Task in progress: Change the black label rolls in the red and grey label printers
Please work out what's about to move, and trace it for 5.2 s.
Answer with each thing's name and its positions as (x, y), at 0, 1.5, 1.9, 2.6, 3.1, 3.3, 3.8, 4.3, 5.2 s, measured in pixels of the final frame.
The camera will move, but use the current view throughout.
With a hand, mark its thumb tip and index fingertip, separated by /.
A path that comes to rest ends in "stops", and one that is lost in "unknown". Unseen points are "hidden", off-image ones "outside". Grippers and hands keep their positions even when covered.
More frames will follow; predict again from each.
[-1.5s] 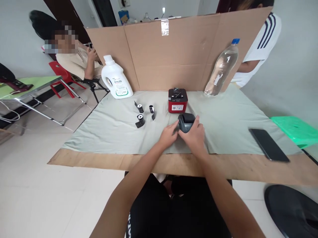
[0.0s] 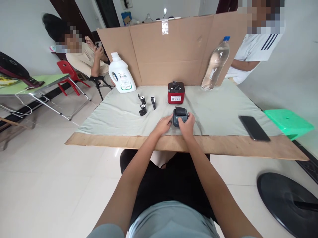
left hand: (170, 123)/(175, 114) (167, 122)/(174, 116) (167, 122)/(174, 115) (167, 123)/(174, 115) (168, 121)/(172, 111) (171, 121)/(176, 107) (172, 123)/(172, 107) (172, 121)/(171, 106) (168, 120)/(168, 108)
right hand: (180, 118)/(187, 112) (175, 121)/(184, 113) (175, 121)/(185, 113) (175, 120)/(185, 113) (174, 121)/(186, 113) (175, 120)/(185, 113) (195, 114)/(186, 113) unknown

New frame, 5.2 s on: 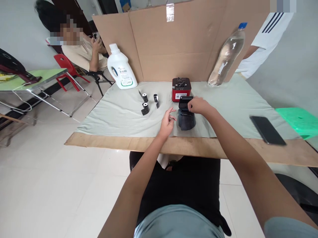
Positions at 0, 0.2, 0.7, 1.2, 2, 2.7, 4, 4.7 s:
black label roll: (185, 111) (185, 111) (185, 111) (174, 109) (164, 95) (163, 99) (169, 104) (169, 109)
left hand: (172, 120)/(173, 108) (172, 119)/(173, 109) (172, 120)/(175, 111) (167, 109)/(168, 107) (163, 96)/(163, 95) (168, 103)/(164, 98) (172, 111)/(167, 95) (173, 117)/(171, 107)
right hand: (190, 110)/(189, 110) (189, 111)/(187, 110) (186, 113)/(187, 109) (178, 108)/(179, 104) (164, 96)/(165, 94) (165, 104)/(161, 99) (175, 101)/(168, 97) (167, 102)/(164, 100)

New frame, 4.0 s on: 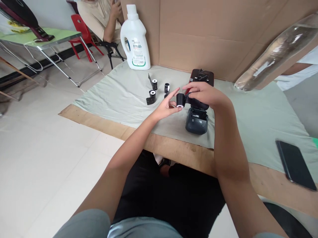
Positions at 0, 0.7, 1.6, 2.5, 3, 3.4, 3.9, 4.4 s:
black label roll: (181, 100) (179, 106) (168, 98) (167, 91) (167, 92) (165, 92) (162, 95) (144, 79)
left hand: (182, 110)/(181, 89) (182, 116)/(181, 104) (178, 106)/(172, 85) (169, 93)/(166, 89) (171, 95)/(165, 92) (170, 95)/(162, 93) (172, 96)/(168, 90) (146, 77)/(144, 77)
right hand: (190, 98)/(181, 91) (179, 97)/(176, 94) (175, 100)/(178, 101) (173, 98)/(170, 91) (174, 96)/(174, 98) (170, 100)/(170, 103) (170, 104)/(163, 96) (195, 84)/(194, 76)

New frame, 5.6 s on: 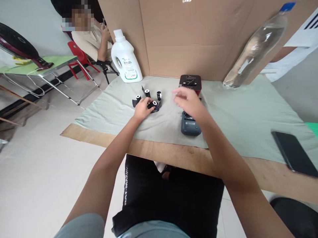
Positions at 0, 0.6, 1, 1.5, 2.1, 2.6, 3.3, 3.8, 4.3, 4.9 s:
grey label printer: (191, 124) (191, 124) (191, 124) (191, 124) (191, 124) (193, 125) (191, 124) (191, 125) (191, 121) (220, 95)
black label roll: (154, 106) (186, 113) (194, 108) (193, 116) (194, 119) (196, 116) hidden hidden hidden hidden
left hand: (153, 107)/(152, 101) (192, 112)/(194, 102) (179, 108)/(181, 105) (187, 124)/(190, 118) (190, 123)/(191, 124) (193, 117)/(190, 120) (185, 113)/(188, 110) (186, 117)/(188, 110) (186, 120)/(194, 117) (192, 132)/(197, 133)
right hand: (174, 96)/(172, 91) (190, 116)/(186, 110) (200, 109)/(199, 105) (198, 116)/(194, 111) (195, 113)/(199, 111) (201, 104)/(197, 105) (196, 118)/(191, 110) (197, 120)/(195, 111) (184, 129)/(195, 115) (214, 103)/(228, 93)

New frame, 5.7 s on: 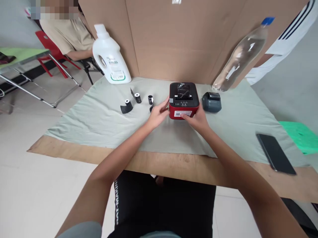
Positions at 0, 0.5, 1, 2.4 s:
red label printer: (184, 101) (183, 117) stops
left hand: (170, 114)/(173, 98) (171, 129)/(170, 112) (170, 129)/(172, 116) (174, 114)/(178, 114)
right hand: (179, 116)/(189, 101) (179, 131)/(190, 116) (179, 132)/(191, 116) (181, 131)/(194, 116)

